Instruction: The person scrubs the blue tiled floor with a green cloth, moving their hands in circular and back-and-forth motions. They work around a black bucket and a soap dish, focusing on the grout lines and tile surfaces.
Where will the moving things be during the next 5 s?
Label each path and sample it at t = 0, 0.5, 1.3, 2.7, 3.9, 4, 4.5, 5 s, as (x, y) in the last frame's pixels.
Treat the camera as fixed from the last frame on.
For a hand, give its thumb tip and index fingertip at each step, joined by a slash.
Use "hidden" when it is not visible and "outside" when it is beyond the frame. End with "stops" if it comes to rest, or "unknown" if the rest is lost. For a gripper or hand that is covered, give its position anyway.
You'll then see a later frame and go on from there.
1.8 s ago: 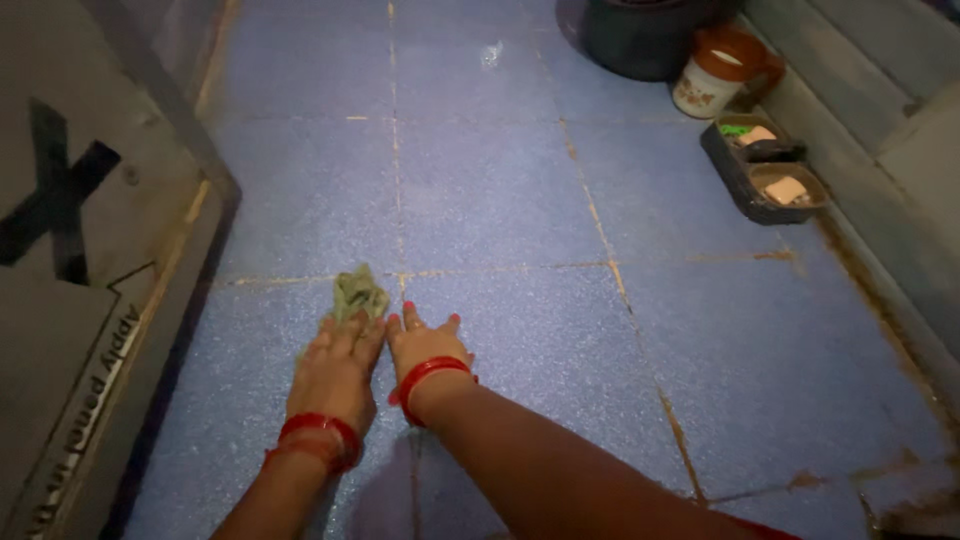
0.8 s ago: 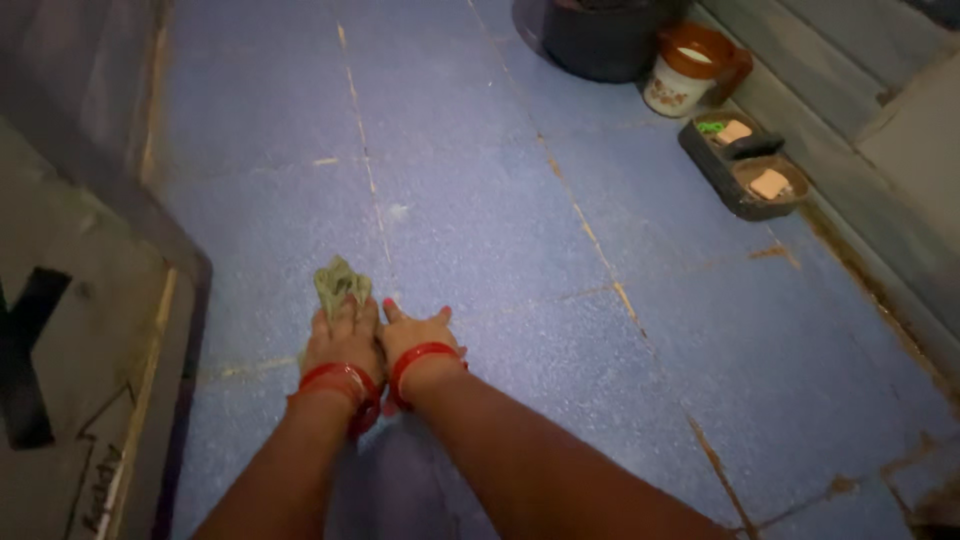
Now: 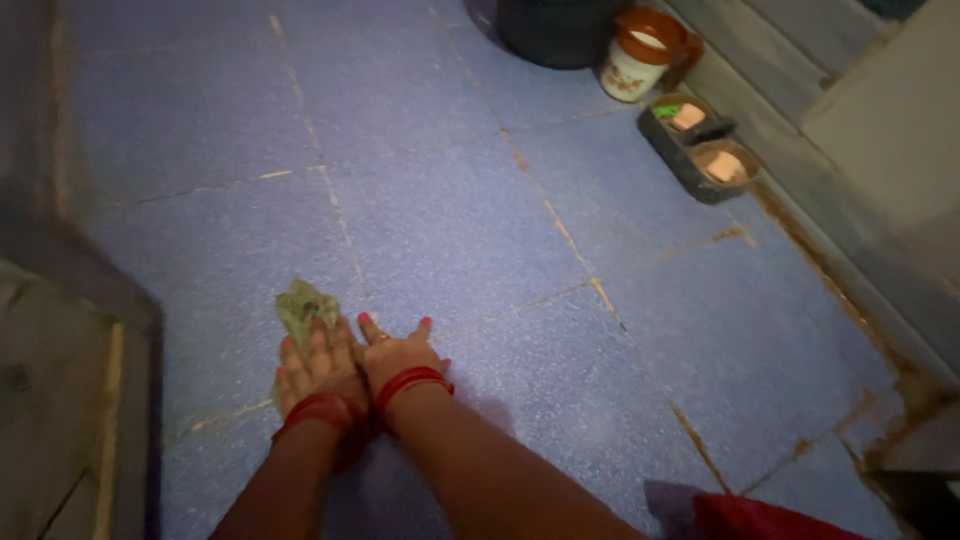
green cloth: (306, 312) (305, 308) (312, 368) (316, 401) (334, 412) stops
left hand: (369, 371)/(337, 313) (363, 367)/(337, 311) (386, 405)/(344, 362) (396, 427)/(348, 383) (417, 454)/(362, 404) stops
right hand: (374, 386)/(350, 339) (375, 386)/(354, 336) (404, 417)/(363, 367) (429, 467)/(395, 413) (462, 513)/(419, 421) stops

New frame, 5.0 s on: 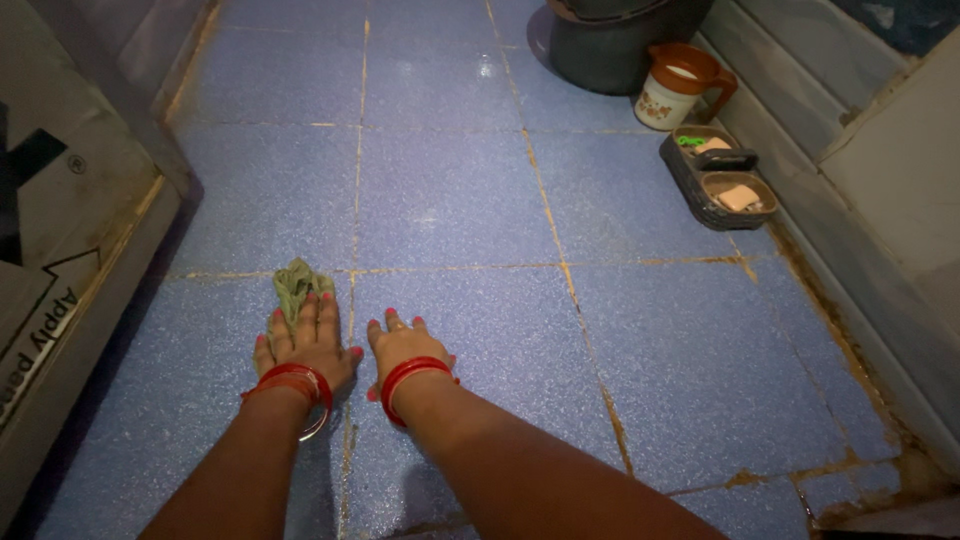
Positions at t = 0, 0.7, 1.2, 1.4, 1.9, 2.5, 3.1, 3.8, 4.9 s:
green cloth: (302, 288) (318, 339) (349, 356) (275, 360) (344, 343) (372, 296) (388, 284) (440, 290) (444, 285)
left hand: (356, 349)/(326, 294) (318, 409)/(329, 356) (355, 424)/(365, 372) (256, 424)/(272, 389) (347, 419)/(362, 363) (351, 355)/(377, 303) (384, 339)/(396, 296) (405, 353)/(451, 312) (414, 347)/(454, 305)
right hand: (376, 401)/(372, 321) (385, 405)/(379, 324) (384, 386)/(386, 327) (383, 403)/(383, 330) (389, 428)/(378, 331) (388, 424)/(408, 327) (388, 422)/(406, 333) (458, 430)/(486, 337) (455, 435)/(480, 338)

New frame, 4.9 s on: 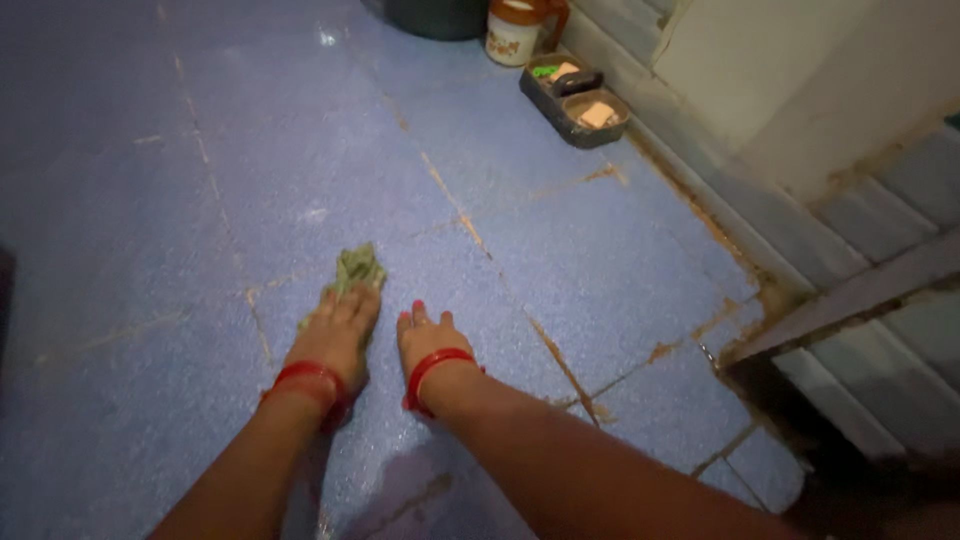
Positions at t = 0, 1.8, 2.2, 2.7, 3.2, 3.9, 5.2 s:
green cloth: (355, 274) (51, 442) (351, 324) (143, 360) (226, 310) (277, 271) (333, 359)
left hand: (346, 345)/(372, 291) (121, 421)/(69, 379) (362, 389)/(362, 335) (236, 390)/(195, 349) (244, 392)/(246, 331) (318, 320)/(300, 267) (354, 436)/(348, 375)
right hand: (416, 412)/(409, 314) (423, 396)/(389, 336) (419, 401)/(389, 334) (426, 402)/(389, 338) (423, 400)/(386, 333) (416, 405)/(386, 332) (415, 457)/(381, 350)

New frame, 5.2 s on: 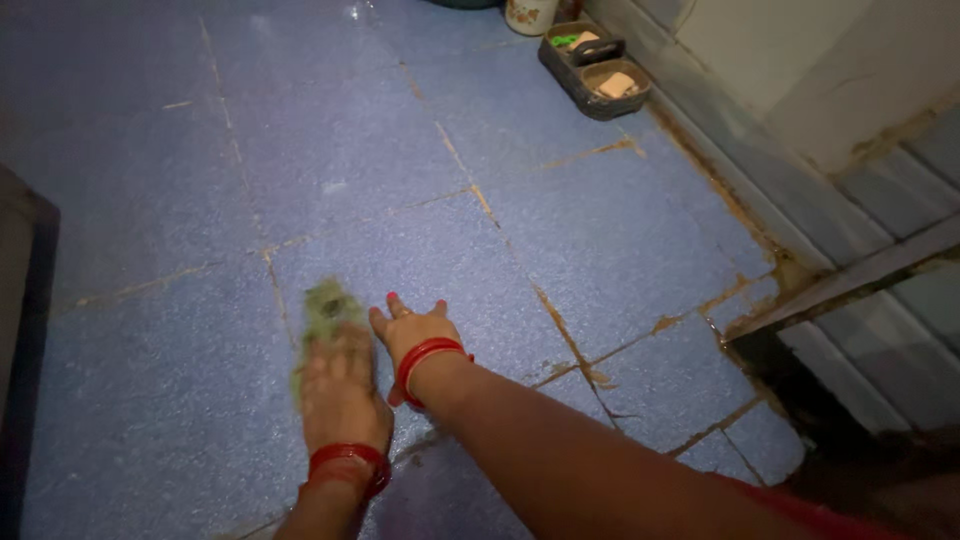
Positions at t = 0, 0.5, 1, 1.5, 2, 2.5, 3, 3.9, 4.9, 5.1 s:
green cloth: (330, 312) (354, 244) (446, 201) (551, 243) (628, 322) (584, 345) (425, 363) outside outside (160, 532)
left hand: (349, 384)/(344, 327) (376, 308)/(378, 266) (453, 267)/(466, 215) (533, 301)/(558, 264) (604, 386)/(630, 359) (560, 404)/(584, 367) (412, 429)/(442, 400) outside outside (286, 489)/(237, 451)
right hand: (406, 406)/(377, 306) (453, 366)/(473, 269) (484, 359)/(504, 272) (552, 340)/(593, 280) (619, 362)/(651, 332) (571, 374)/(597, 347) (438, 410)/(443, 343) (315, 443)/(300, 379) (316, 495)/(287, 375) (320, 485)/(286, 377)

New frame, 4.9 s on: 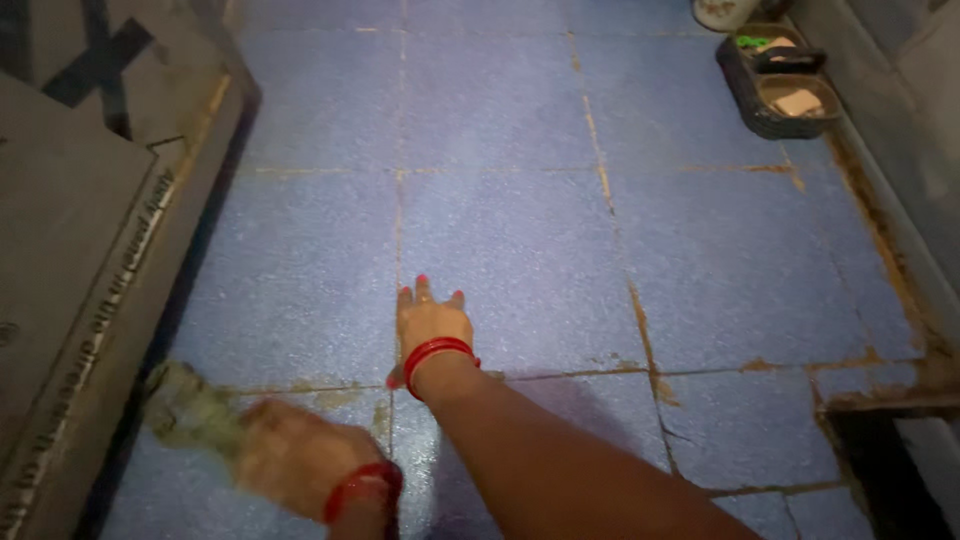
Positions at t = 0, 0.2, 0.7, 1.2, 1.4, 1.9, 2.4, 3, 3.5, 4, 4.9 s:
green cloth: (202, 415) (289, 360) (350, 286) (363, 264) (387, 281) (424, 271) (475, 282) (405, 249) (347, 221) (373, 209) (457, 187)
left hand: (322, 401)/(282, 368) (381, 373)/(356, 326) (397, 321)/(393, 271) (410, 312)/(408, 266) (428, 355)/(436, 308) (435, 333)/(455, 294) (478, 361)/(500, 327) (527, 479)/(568, 475) (393, 255)/(379, 212) (398, 249)/(389, 209) (463, 182)/(479, 183)
right hand: (398, 391)/(408, 284) (405, 383)/(408, 285) (433, 372)/(434, 271) (449, 320)/(448, 270) (448, 333)/(451, 272) (498, 312)/(493, 279) (500, 306)/(496, 286) (499, 304)/(496, 274) (468, 334)/(480, 272) (442, 348)/(482, 269) (493, 251)/(521, 175)

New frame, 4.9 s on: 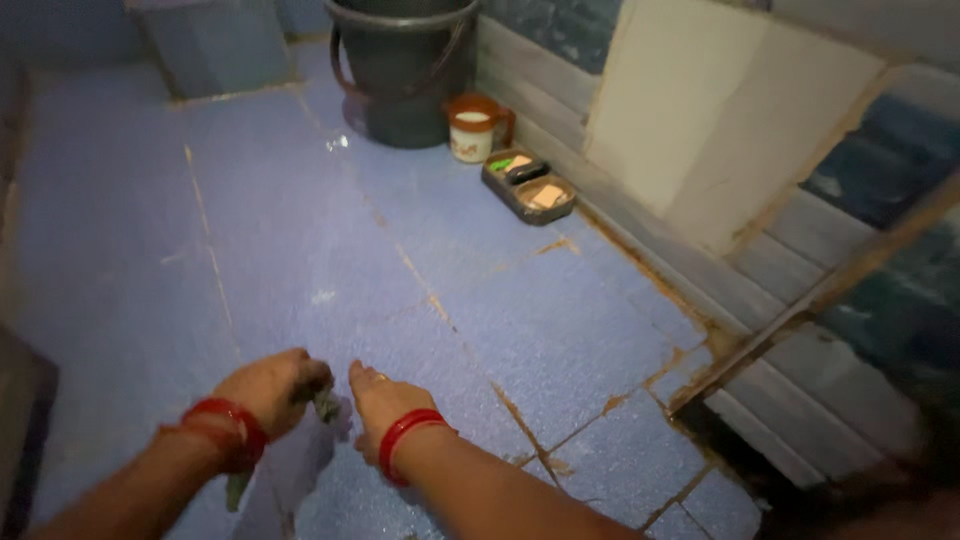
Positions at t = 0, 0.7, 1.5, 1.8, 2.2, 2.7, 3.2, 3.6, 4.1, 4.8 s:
green cloth: (305, 402) (349, 240) (422, 261) (447, 298) (469, 354) (471, 352) (441, 350) (446, 365) (466, 366) (556, 362)
left hand: (308, 395)/(325, 387) (360, 220)/(370, 206) (424, 237)/(431, 227) (442, 316)/(451, 291) (472, 430)/(478, 390) (480, 413)/(485, 372) (448, 404)/(453, 370) (429, 408)/(445, 374) (487, 415)/(502, 378) (567, 408)/(578, 378)
right hand: (361, 445)/(359, 365) (357, 257)/(377, 227) (445, 229)/(429, 236) (448, 306)/(459, 300) (476, 375)/(490, 354) (491, 414)/(499, 394) (497, 439)/(496, 411) (493, 445)/(492, 408) (529, 450)/(538, 397) (606, 452)/(614, 420)

